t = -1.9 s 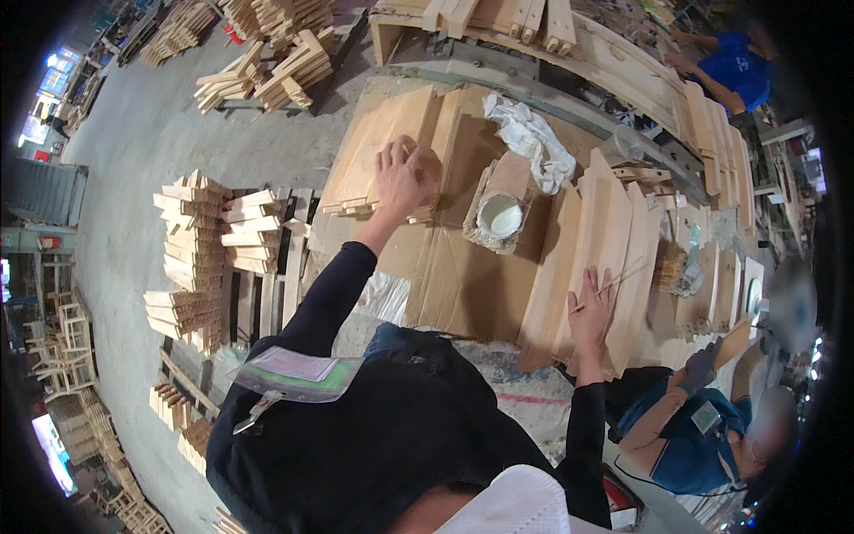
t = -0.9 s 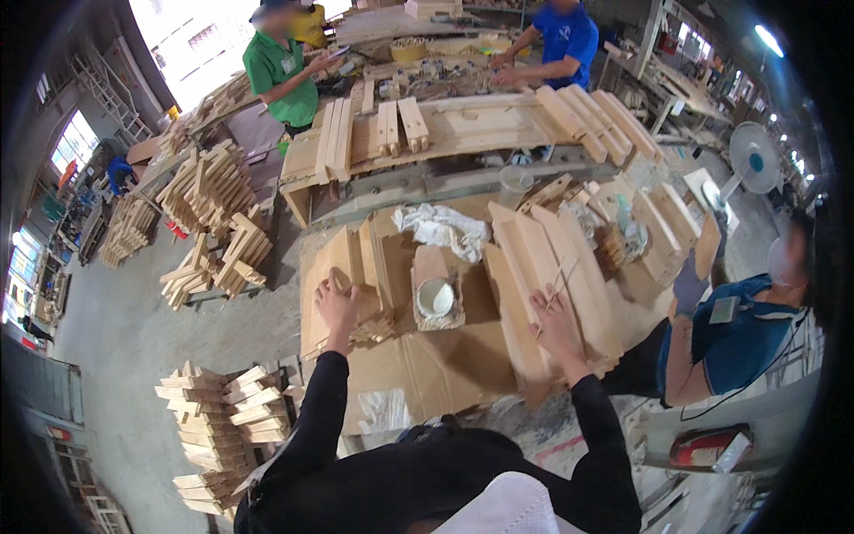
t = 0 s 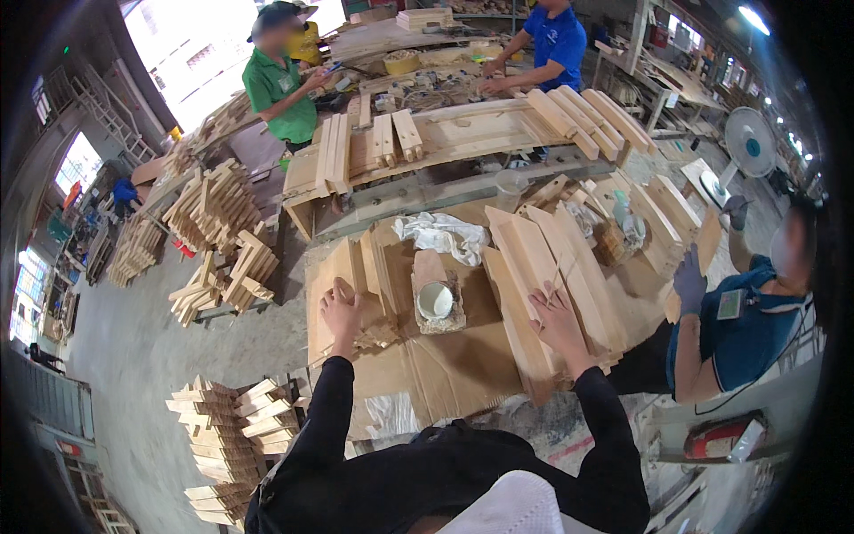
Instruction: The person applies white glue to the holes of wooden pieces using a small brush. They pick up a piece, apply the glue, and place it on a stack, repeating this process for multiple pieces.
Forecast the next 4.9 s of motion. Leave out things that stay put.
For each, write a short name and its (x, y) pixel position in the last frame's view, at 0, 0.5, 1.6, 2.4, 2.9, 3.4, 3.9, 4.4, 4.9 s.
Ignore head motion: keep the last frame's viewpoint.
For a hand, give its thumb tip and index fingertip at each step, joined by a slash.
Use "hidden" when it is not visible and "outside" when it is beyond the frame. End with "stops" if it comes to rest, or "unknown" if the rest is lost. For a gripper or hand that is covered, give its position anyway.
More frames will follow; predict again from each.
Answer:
thin wooden glue brush: (555, 283) (554, 281) (553, 294) (560, 268) (562, 263) (554, 263) (551, 262) (570, 287) (461, 379)
pair of wooden rails with drilled ends: (528, 270) (528, 270) (528, 270) (528, 270) (528, 270) (528, 270) (507, 270) (491, 268) (365, 320)
left hand: (358, 296)/(336, 279) (359, 297)/(335, 279) (358, 306)/(339, 285) (364, 309)/(343, 289) (364, 310)/(343, 289) (360, 308)/(341, 289) (363, 309)/(342, 289) (399, 310)/(377, 294) (404, 331)/(384, 313)

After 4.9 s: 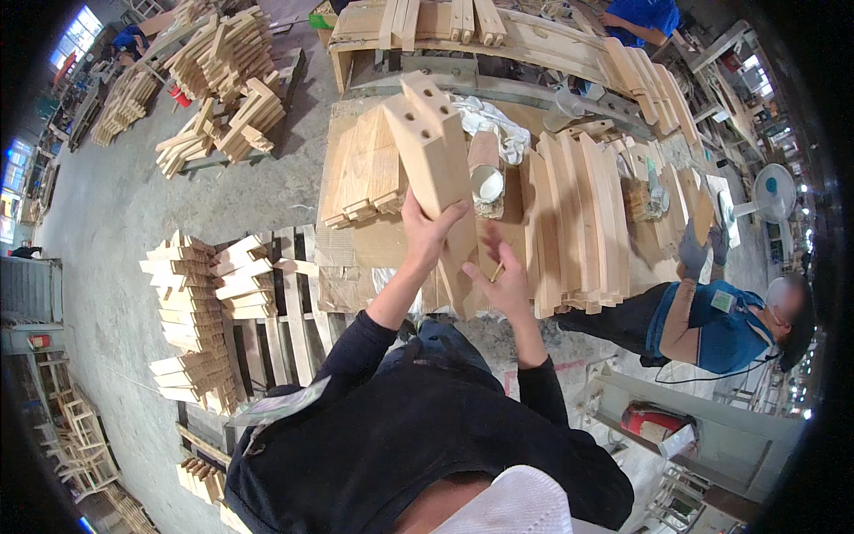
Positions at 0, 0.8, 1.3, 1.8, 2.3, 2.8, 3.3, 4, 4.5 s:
thin wooden glue brush: (499, 270) (532, 200) (524, 202) (515, 207) (514, 204) (536, 180) (541, 156) (542, 202) (540, 199)
pair of wooden rails with drilled ends: (438, 180) (420, 184) (423, 219) (421, 216) (426, 217) (432, 221) (443, 228) (450, 231) (450, 231)
left hand: (465, 205)/(442, 180) (433, 215)/(436, 188) (420, 244)/(428, 218) (420, 241)/(427, 222) (425, 239)/(431, 220) (431, 239)/(434, 220) (442, 255)/(441, 224) (446, 260)/(449, 228) (449, 259)/(448, 225)
right hand: (462, 267)/(489, 226) (562, 212)/(540, 192) (525, 201)/(524, 201) (510, 204)/(510, 205) (523, 206)/(519, 204) (556, 189)/(547, 188) (565, 159)/(558, 160) (566, 198)/(570, 205) (565, 194)/(568, 207)

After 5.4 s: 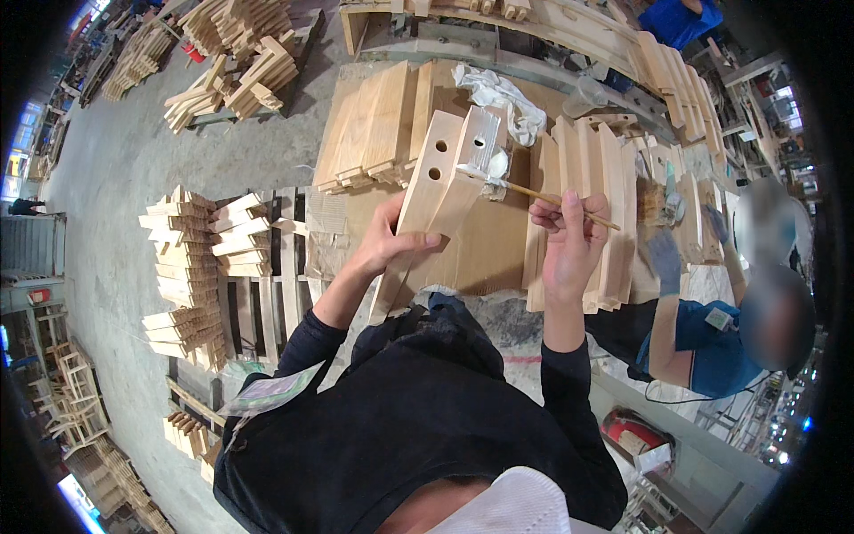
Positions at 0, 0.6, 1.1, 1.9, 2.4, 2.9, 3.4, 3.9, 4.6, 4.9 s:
thin wooden glue brush: (538, 195) (560, 143) (599, 150) (580, 132) (581, 101) (614, 109) (529, 184) (513, 190) (543, 173) (531, 129)
pair of wooden rails with drilled ends: (431, 214) (433, 215) (433, 208) (431, 210) (436, 212) (414, 197) (374, 189) (366, 197) (398, 199) (418, 202)
left hand: (434, 241)/(439, 204) (438, 243)/(440, 201) (442, 232)/(439, 192) (446, 229)/(441, 187) (450, 234)/(446, 188) (419, 222)/(425, 189) (390, 214)/(398, 172) (381, 220)/(389, 183) (411, 220)/(411, 183) (429, 225)/(426, 184)
right hand: (572, 192)/(573, 210) (581, 141)/(579, 153) (613, 137)/(615, 140) (559, 120)/(572, 125) (553, 95)/(568, 108) (613, 107)/(610, 102) (527, 177)/(527, 183) (519, 187)/(516, 189) (550, 168)/(540, 169) (572, 130)/(557, 134)

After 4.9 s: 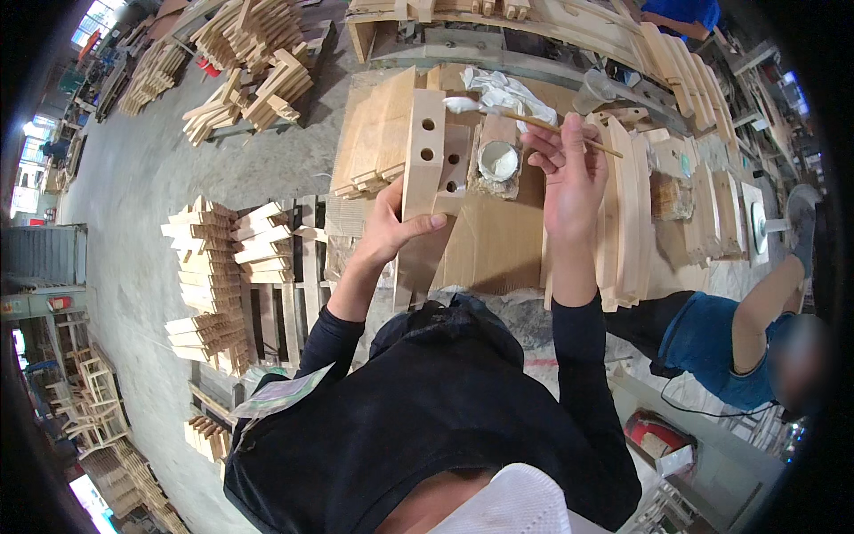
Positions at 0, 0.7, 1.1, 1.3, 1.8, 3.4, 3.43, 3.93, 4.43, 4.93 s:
thin wooden glue brush: (534, 123) (514, 149) (513, 173) (510, 157) (522, 110) (518, 90) (518, 91) (548, 86) (464, 178) (437, 184)
pair of wooden rails with drilled ends: (430, 200) (427, 206) (429, 209) (430, 208) (435, 210) (435, 211) (435, 211) (431, 202) (426, 193) (417, 188)
left hand: (441, 221)/(438, 183) (444, 230)/(442, 182) (448, 230)/(445, 181) (450, 230)/(446, 181) (461, 234)/(456, 181) (467, 234)/(454, 181) (467, 235)/(454, 182) (460, 222)/(449, 171) (463, 212)/(442, 167) (449, 202)/(430, 165)
right hand: (573, 121)/(559, 126) (541, 144)/(547, 149) (549, 161)/(552, 172) (549, 147)/(548, 161) (558, 107)/(552, 117) (489, 91)/(506, 95) (484, 94)/(500, 97) (528, 75)/(548, 72) (460, 203)/(481, 199) (444, 229)/(450, 241)

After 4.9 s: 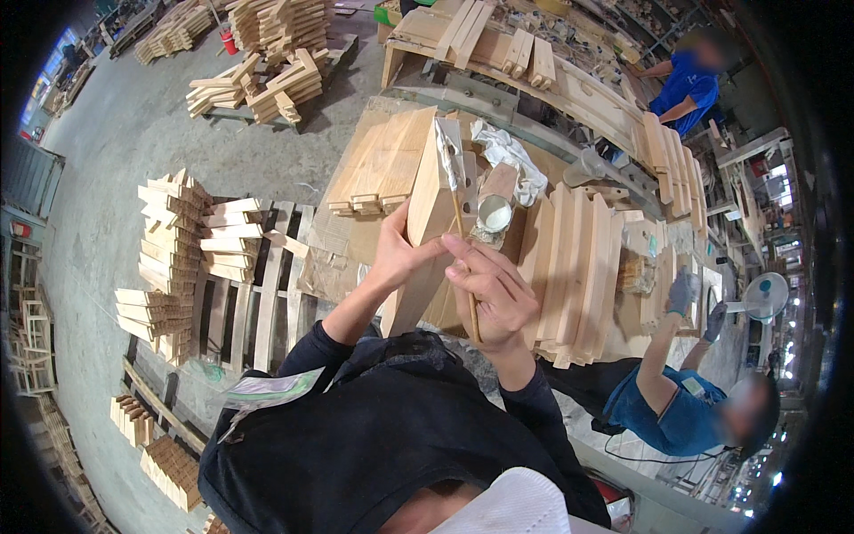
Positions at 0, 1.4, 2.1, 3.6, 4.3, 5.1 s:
thin wooden glue brush: (459, 223) hidden (608, 191) (576, 268) (574, 261) (568, 260)
pair of wooden rails with drilled ends: (430, 222) (510, 120) (497, 25) (491, 43) stops
left hand: (453, 241)/(439, 203) (505, 219)/(477, 168) (483, 65)/(460, 51) (392, 223)/(390, 181) (366, 264)/(365, 234) (324, 316)/(326, 316)
right hand: (455, 264)/(459, 276) (503, 142)/(507, 136) (639, 205)/(618, 184) (556, 289)/(561, 278) (553, 283)/(556, 273) (550, 279)/(548, 268)

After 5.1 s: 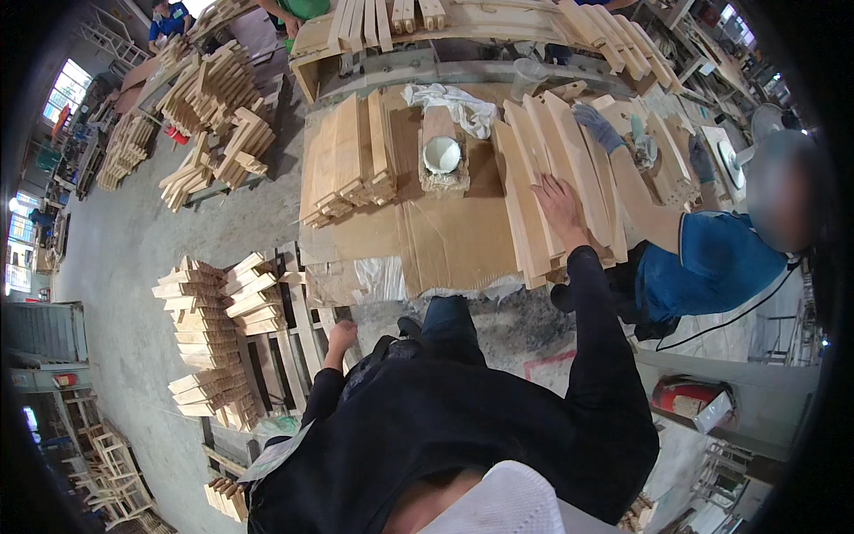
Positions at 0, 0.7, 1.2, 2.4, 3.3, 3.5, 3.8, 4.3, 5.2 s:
left hand: (353, 327)/(355, 326) (357, 325)/(358, 325) (358, 329)/(359, 328) (358, 328)/(362, 324) (357, 321)/(363, 322) (371, 326)/(370, 328) (314, 381)/(440, 353) (299, 462)/(473, 520) (348, 474)/(432, 485)

